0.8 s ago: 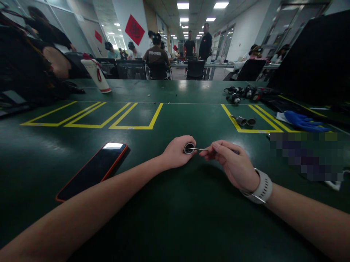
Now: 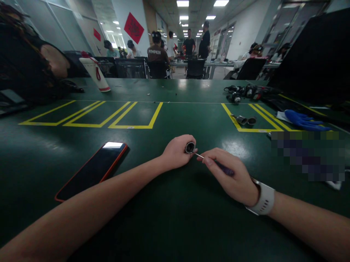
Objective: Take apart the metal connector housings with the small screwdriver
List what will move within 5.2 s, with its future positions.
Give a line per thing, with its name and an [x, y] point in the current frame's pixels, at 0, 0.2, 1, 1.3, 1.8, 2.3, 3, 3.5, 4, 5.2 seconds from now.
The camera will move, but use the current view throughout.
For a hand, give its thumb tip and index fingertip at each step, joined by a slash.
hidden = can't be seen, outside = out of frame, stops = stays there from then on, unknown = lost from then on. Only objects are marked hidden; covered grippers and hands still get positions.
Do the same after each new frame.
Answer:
small purple-handled screwdriver: [215, 164] [216, 158] [217, 164] [218, 166] [223, 153] [227, 145] [229, 151] [228, 153] [226, 154] [262, 106]
metal connector housing with black tail: [190, 148] [189, 146] [191, 152] [191, 152] [195, 158] [191, 148] [184, 140] [184, 141] [186, 141] [260, 106]
left hand: [195, 150]/[193, 150] [196, 149]/[193, 148] [194, 155]/[194, 156] [197, 156]/[194, 157] [198, 162]/[196, 163] [202, 155]/[196, 153] [203, 148]/[194, 146] [204, 148]/[195, 145] [205, 149]/[195, 146] [201, 159]/[209, 136]
right hand: [205, 161]/[201, 166] [208, 153]/[201, 157] [208, 162]/[202, 167] [209, 165]/[202, 168] [212, 143]/[210, 158] [223, 133]/[219, 144] [228, 146]/[220, 152] [224, 151]/[217, 154] [218, 154]/[212, 153] [258, 110]/[257, 105]

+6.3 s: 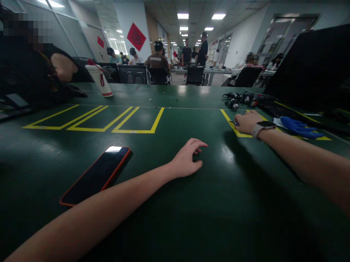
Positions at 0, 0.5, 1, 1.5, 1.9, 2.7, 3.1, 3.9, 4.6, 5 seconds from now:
small purple-handled screwdriver: [241, 116] [221, 130] [220, 140] [211, 150] [210, 151] [208, 148] [208, 145] [210, 146] [210, 150] [209, 146]
metal connector housing with black tail: [237, 123] [215, 136] [199, 149] [190, 142] [191, 141] stops
left hand: [202, 163]/[209, 148] [204, 162]/[210, 144] [200, 157]/[203, 142] [194, 149]/[194, 136] [195, 148]/[193, 135] [195, 147]/[192, 135] [194, 144]/[191, 133] [195, 147]/[193, 136] [195, 148]/[194, 136] [195, 146]/[192, 134]
right hand: [231, 124]/[238, 123] [212, 141]/[215, 135] [213, 141]/[209, 136] [214, 147]/[209, 150] [206, 149]/[205, 153] [206, 146]/[204, 148] [209, 142]/[207, 145] [211, 142]/[210, 146] [208, 146]/[206, 150] [211, 142]/[209, 146]

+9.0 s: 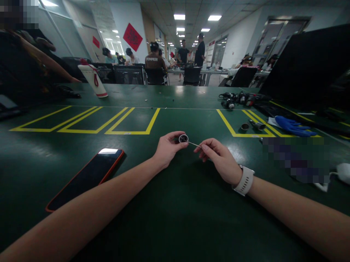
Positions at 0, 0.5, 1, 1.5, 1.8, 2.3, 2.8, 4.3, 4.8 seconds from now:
right hand: [201, 146]/[198, 148] [201, 152]/[198, 153] [201, 151]/[197, 154] [200, 152]/[197, 155] [201, 153]/[197, 156] [204, 150]/[200, 154] [205, 150]/[202, 154] [199, 153]/[195, 154] [199, 153]/[196, 154]

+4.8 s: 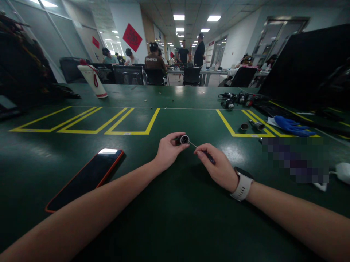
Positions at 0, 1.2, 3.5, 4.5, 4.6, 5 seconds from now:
small purple-handled screwdriver: [203, 152] [199, 140] hidden [199, 161] [199, 162] [210, 157]
metal connector housing with black tail: [184, 140] [198, 155] [244, 125] stops
short metal connector sleeve: [243, 127] [243, 127] hidden [189, 188] [189, 189] [198, 191]
left hand: [190, 147]/[186, 134] [202, 165]/[199, 143] [197, 155]/[199, 147] [199, 195]/[202, 178] [198, 195]/[203, 184] [192, 190]/[200, 183]
right hand: [199, 153]/[195, 154] [196, 162]/[191, 148] [248, 118]/[249, 123] [197, 178]/[187, 167] [198, 175]/[188, 165] [207, 167]/[199, 155]

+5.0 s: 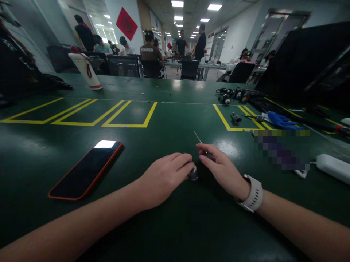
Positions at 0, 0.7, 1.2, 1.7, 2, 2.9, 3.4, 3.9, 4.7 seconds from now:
small purple-handled screwdriver: [205, 148] [217, 145] [219, 149] [252, 123] [244, 132] [221, 168] [216, 168] [212, 170] [210, 163]
short metal connector sleeve: [192, 173] [180, 166] [180, 158] [181, 155] [181, 156] [178, 153] [178, 155] [181, 156] [182, 156]
left hand: [187, 176]/[195, 170] [181, 173]/[184, 164] [179, 159]/[180, 153] [179, 155]/[180, 149] [179, 155]/[180, 149] [177, 151]/[179, 147] [176, 152]/[179, 146] [179, 153]/[181, 148] [181, 153]/[183, 148]
right hand: [202, 157]/[195, 146] [211, 147]/[208, 139] [212, 148]/[211, 149] [248, 125]/[245, 119] [242, 135]/[238, 130] [208, 171]/[201, 170] [206, 171]/[209, 184] [203, 171]/[202, 181] [202, 166]/[201, 172]

